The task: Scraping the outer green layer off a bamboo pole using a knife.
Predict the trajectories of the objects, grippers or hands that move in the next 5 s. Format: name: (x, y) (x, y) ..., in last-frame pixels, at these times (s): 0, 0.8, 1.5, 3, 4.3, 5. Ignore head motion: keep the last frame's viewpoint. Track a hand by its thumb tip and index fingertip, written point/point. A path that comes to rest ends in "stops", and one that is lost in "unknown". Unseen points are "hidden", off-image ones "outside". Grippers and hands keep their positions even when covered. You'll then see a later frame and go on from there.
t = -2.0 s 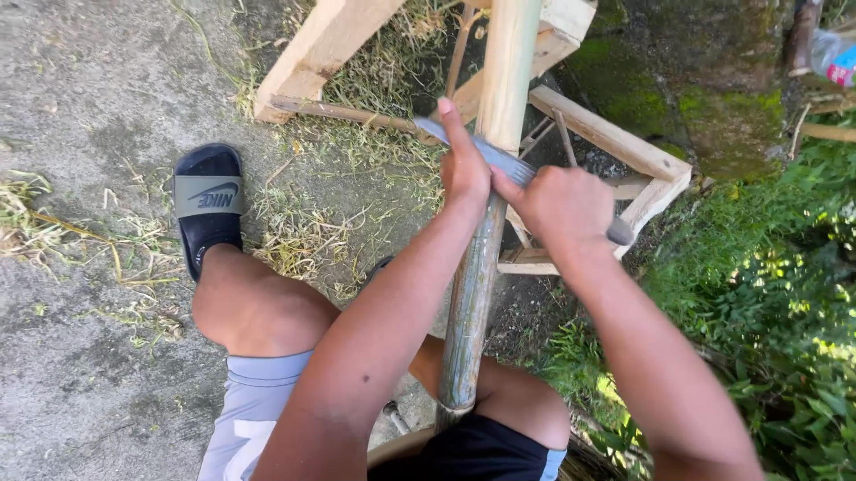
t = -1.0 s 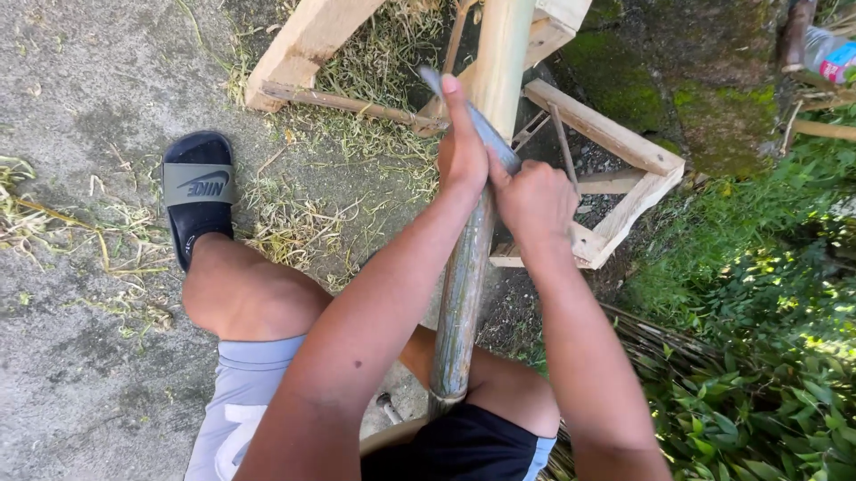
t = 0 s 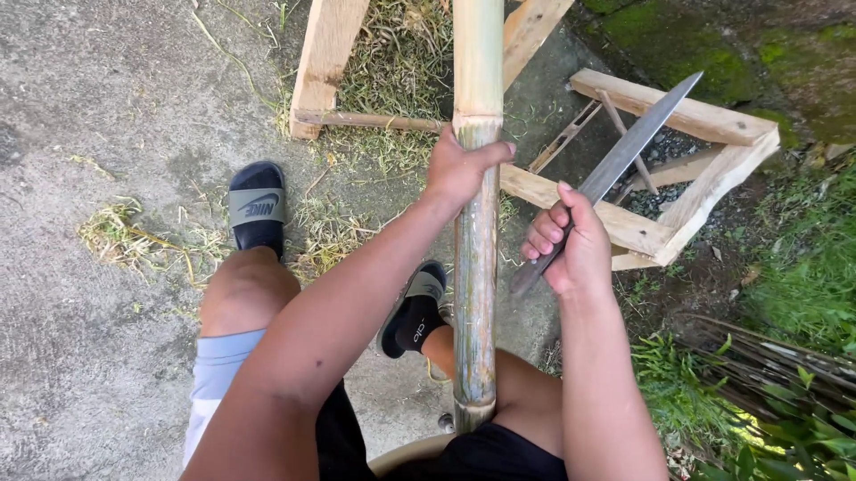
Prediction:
long steel knife: (605, 179) (554, 162) (519, 126) (512, 136) (503, 139) (497, 146)
partly scraped bamboo pole: (477, 207) (473, 209) (476, 193) (473, 189) stops
left hand: (510, 147)/(479, 126) (499, 162)/(445, 129) (441, 89)/(461, 96) (448, 73)/(456, 117) (453, 75)/(461, 118) (428, 81)/(452, 90)
right hand: (569, 184)/(570, 224) (547, 180)/(550, 192) (492, 144)/(554, 141) (483, 149)/(540, 161) (482, 151)/(537, 166) (471, 155)/(527, 166)

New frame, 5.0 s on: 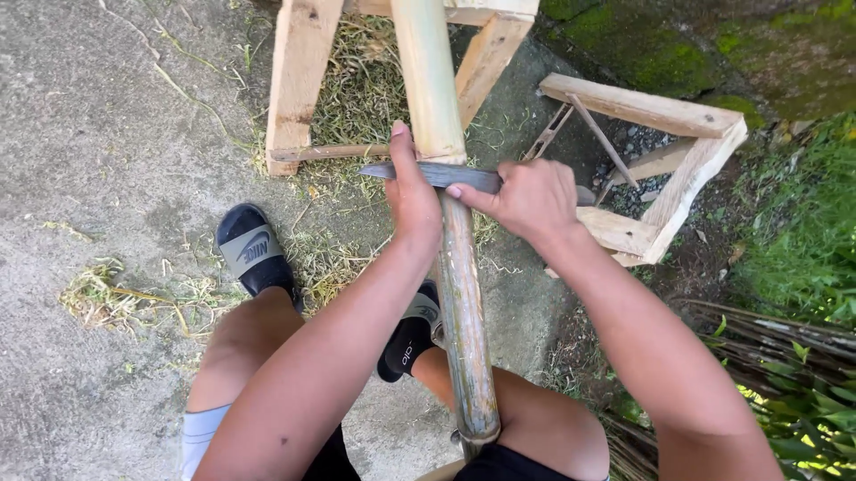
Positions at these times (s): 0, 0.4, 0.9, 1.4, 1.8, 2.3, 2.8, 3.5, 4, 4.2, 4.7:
long steel knife: (476, 180) (491, 169) (494, 166) (490, 165) (486, 167) (484, 170) (492, 169) (490, 173) (480, 173) (481, 174) (491, 174)
left hand: (395, 128)/(424, 127) (402, 123)/(432, 133) (405, 131)/(424, 144) (404, 133)/(424, 143) (400, 120)/(422, 145) (395, 125)/(429, 141) (404, 131)/(440, 148) stops
right hand: (450, 195)/(509, 196) (458, 188)/(527, 184) (462, 189)/(535, 181) (460, 185)/(538, 177) (456, 188)/(526, 186) (455, 187)/(517, 182) (456, 187)/(533, 183) (459, 187)/(532, 190) (455, 193)/(519, 194) (457, 186)/(512, 189) (456, 192)/(528, 189)

